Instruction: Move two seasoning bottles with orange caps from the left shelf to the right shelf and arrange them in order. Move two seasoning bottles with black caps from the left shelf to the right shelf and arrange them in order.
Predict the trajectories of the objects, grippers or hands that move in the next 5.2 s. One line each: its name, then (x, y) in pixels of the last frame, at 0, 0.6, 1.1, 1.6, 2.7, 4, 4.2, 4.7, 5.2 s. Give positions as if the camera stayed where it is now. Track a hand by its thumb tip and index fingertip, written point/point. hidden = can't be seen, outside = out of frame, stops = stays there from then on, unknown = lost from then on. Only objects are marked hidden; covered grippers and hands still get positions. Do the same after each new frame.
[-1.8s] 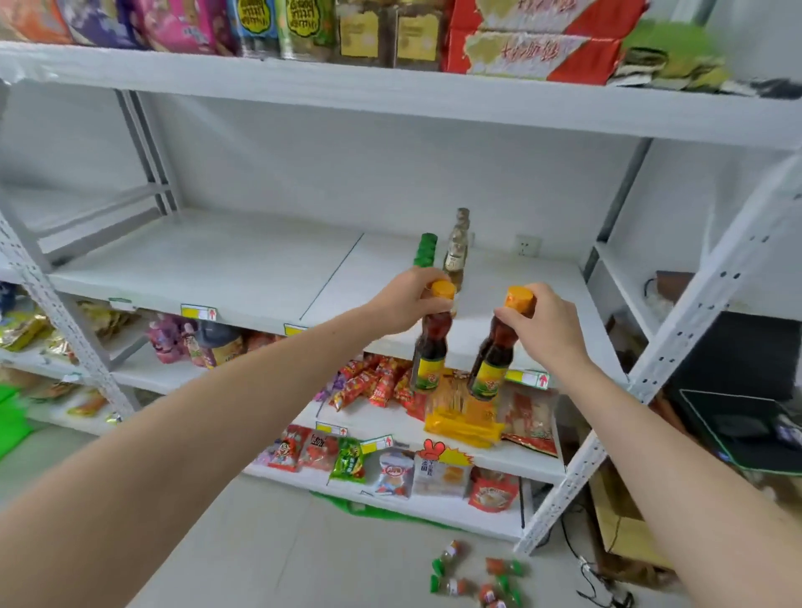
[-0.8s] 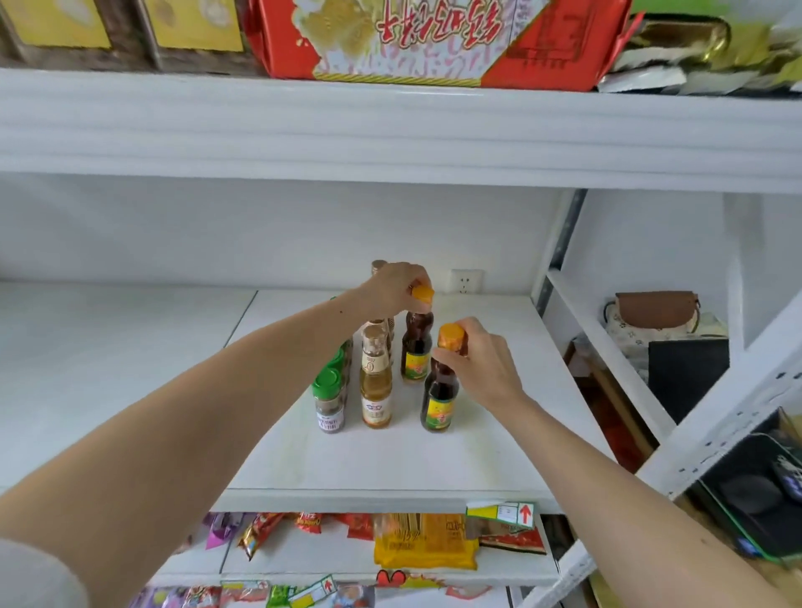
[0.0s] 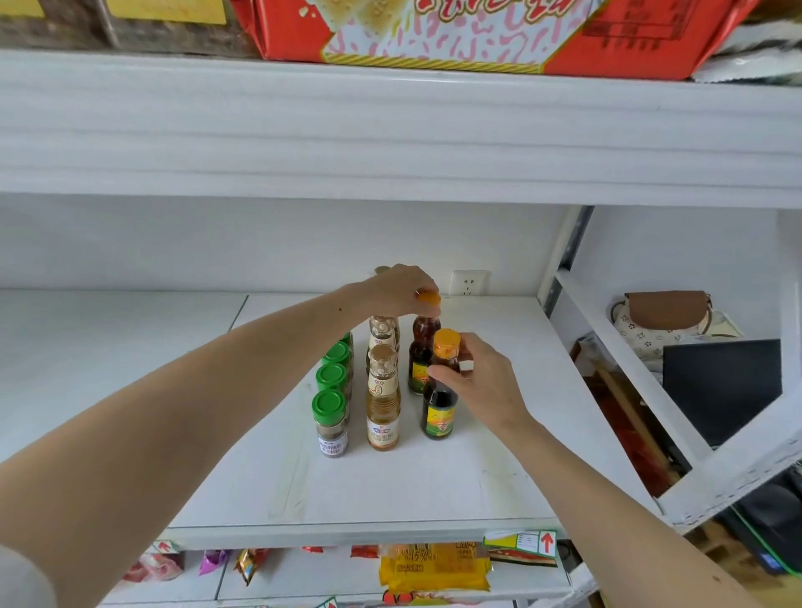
dark bottle with orange cap: (422, 347) (420, 345) (419, 340) (420, 344) (421, 346) (420, 318) stops
left hand: (436, 307)/(417, 308) (439, 302)/(446, 301) (436, 306)/(446, 301) (437, 306)/(444, 300) (438, 307)/(443, 300) (262, 490)/(256, 457) outside unknown
right hand: (429, 364)/(442, 346) (429, 408)/(439, 378) (420, 406)/(434, 380) (419, 411)/(435, 386) (421, 414)/(440, 386) (356, 530)/(356, 496) outside unknown

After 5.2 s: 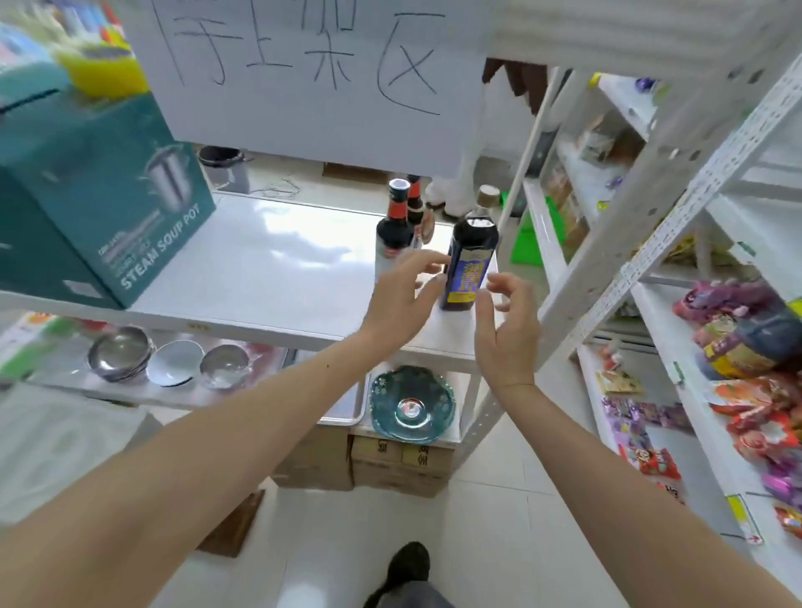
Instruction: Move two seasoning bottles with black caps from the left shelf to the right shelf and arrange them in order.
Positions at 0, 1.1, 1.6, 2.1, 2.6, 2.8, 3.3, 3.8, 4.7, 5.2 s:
black-capped soy sauce bottle with hang tag: (415, 216) (415, 216) (415, 216) (407, 237) (388, 241) (378, 247) (416, 300) (568, 430) outside outside
black-capped soy sauce bottle with white label: (393, 238) (394, 260) (406, 270) (408, 270) (411, 276) (414, 282) (471, 351) (668, 543) outside hidden
left hand: (439, 277)/(446, 262) (375, 225)/(386, 224) (405, 209)/(396, 187) (424, 188)/(419, 191) (398, 194)/(392, 207) (386, 202)/(386, 196) (427, 252)/(435, 242) (637, 397)/(647, 381) unknown
right hand: (485, 291)/(489, 279) (389, 204)/(413, 210) (400, 213)/(427, 219) (398, 223)/(419, 223) (405, 225)/(426, 230) (410, 231)/(431, 238) (485, 294)/(509, 301) (758, 502)/(795, 524) unknown

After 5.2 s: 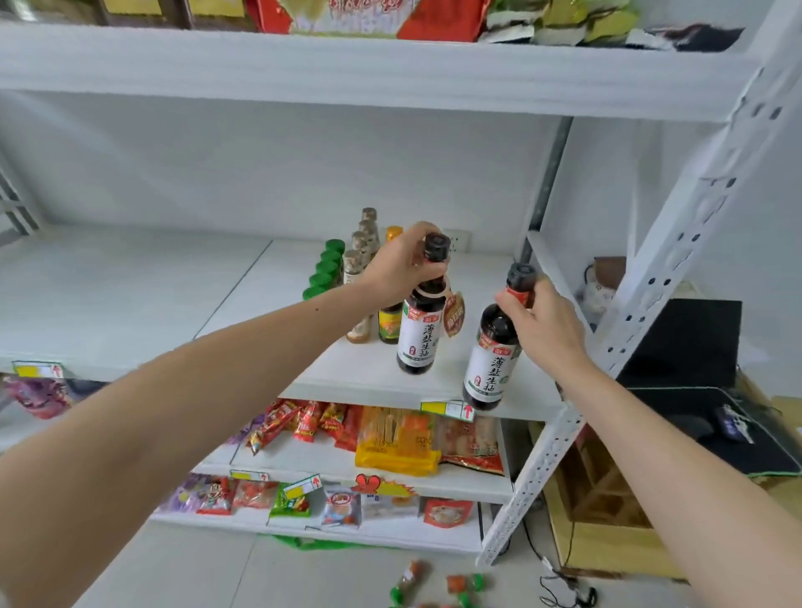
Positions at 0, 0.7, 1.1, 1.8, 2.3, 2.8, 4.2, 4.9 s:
black-capped soy sauce bottle with hang tag: (424, 311) (431, 259) (428, 258) (426, 256) (422, 252) (421, 251) (419, 246) (422, 241)
black-capped soy sauce bottle with white label: (496, 345) (467, 295) (464, 290) (451, 287) (439, 286) (438, 288) (430, 287) (431, 288)
left hand: (442, 267)/(439, 241) (445, 232)/(443, 214) (438, 228)/(437, 211) (440, 212)/(444, 207) (437, 207)/(442, 206) (432, 202)/(441, 206) (432, 203)/(439, 203) (419, 189)/(422, 190)
right hand: (500, 290)/(517, 293) (463, 249)/(478, 252) (461, 246)/(477, 246) (448, 236)/(464, 235) (432, 249)/(446, 243) (427, 286)/(441, 253) (421, 288)/(436, 252) (429, 279)/(459, 251)

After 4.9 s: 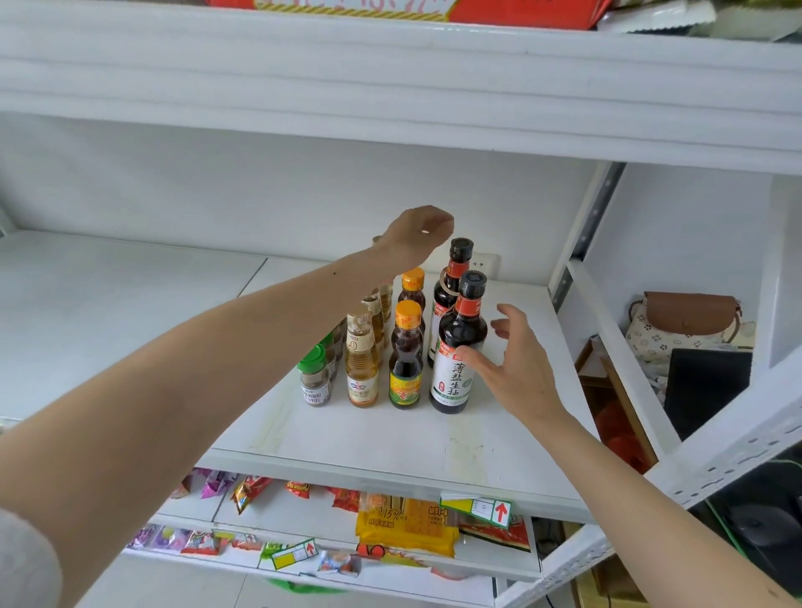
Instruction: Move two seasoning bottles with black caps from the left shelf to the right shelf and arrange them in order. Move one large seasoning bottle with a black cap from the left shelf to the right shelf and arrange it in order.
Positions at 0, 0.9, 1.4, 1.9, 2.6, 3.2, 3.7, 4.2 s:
left hand: (448, 224)/(451, 223) (115, 528)/(119, 494) unknown
right hand: (458, 346)/(498, 307) (254, 598)/(253, 562) unknown

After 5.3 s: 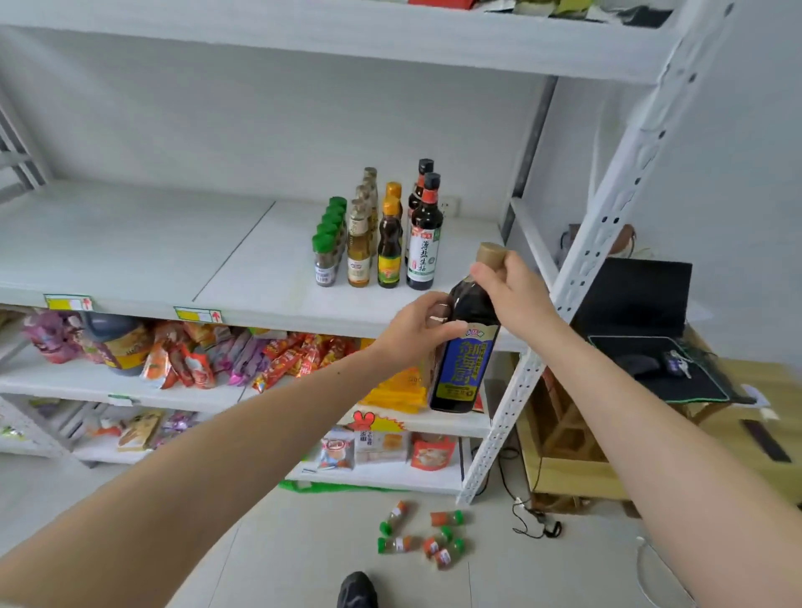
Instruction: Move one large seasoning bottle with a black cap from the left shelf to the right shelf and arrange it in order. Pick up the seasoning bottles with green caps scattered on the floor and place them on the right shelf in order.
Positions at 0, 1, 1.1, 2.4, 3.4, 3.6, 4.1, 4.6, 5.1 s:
large dark bottle with blue label: (465, 338) (475, 239) stops
left hand: (465, 323)/(456, 302) (461, 226)/(471, 233) (458, 226)/(469, 233) (459, 237)/(462, 242) (404, 347)/(408, 345) (390, 391)/(393, 388) (368, 481)/(370, 478) (382, 523)/(379, 513) (395, 527)/(386, 521)
right hand: (474, 263)/(481, 267) (478, 192)/(491, 202) (478, 193)/(489, 203) (477, 205)/(487, 207) (439, 337)/(450, 331) (431, 379)/(441, 372) (421, 473)/(426, 468) (400, 538)/(403, 530) (400, 547)/(401, 531)

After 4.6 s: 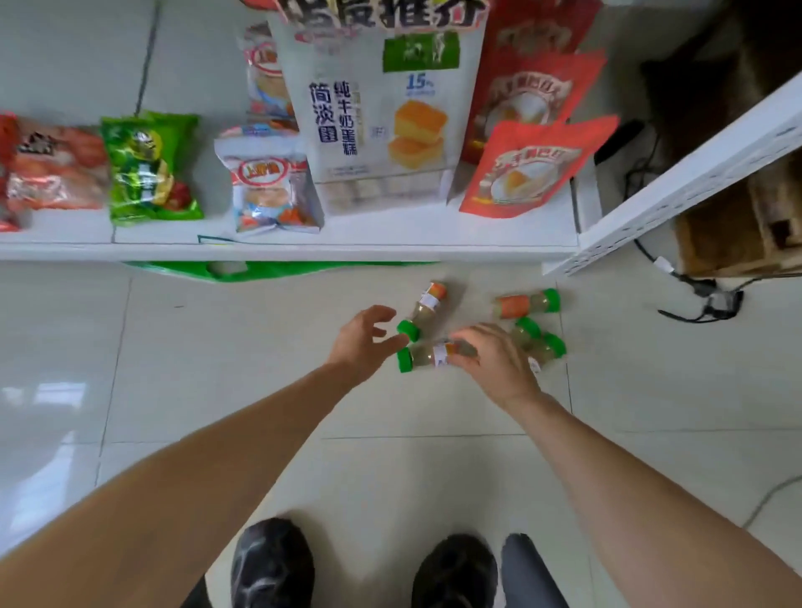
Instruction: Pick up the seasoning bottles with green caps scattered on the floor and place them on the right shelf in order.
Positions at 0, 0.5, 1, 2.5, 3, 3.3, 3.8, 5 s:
green-capped spice jar with orange label: (424, 310) (426, 306) (404, 292) hidden hidden hidden hidden hidden
green-capped spice jar with orange label: (429, 356) (426, 354) (433, 339) hidden hidden hidden hidden hidden
left hand: (405, 336)/(395, 315) (428, 332)/(408, 321) (390, 301)/(388, 297) unknown
right hand: (447, 359)/(453, 344) (441, 363)/(440, 336) (450, 351)/(441, 326) unknown

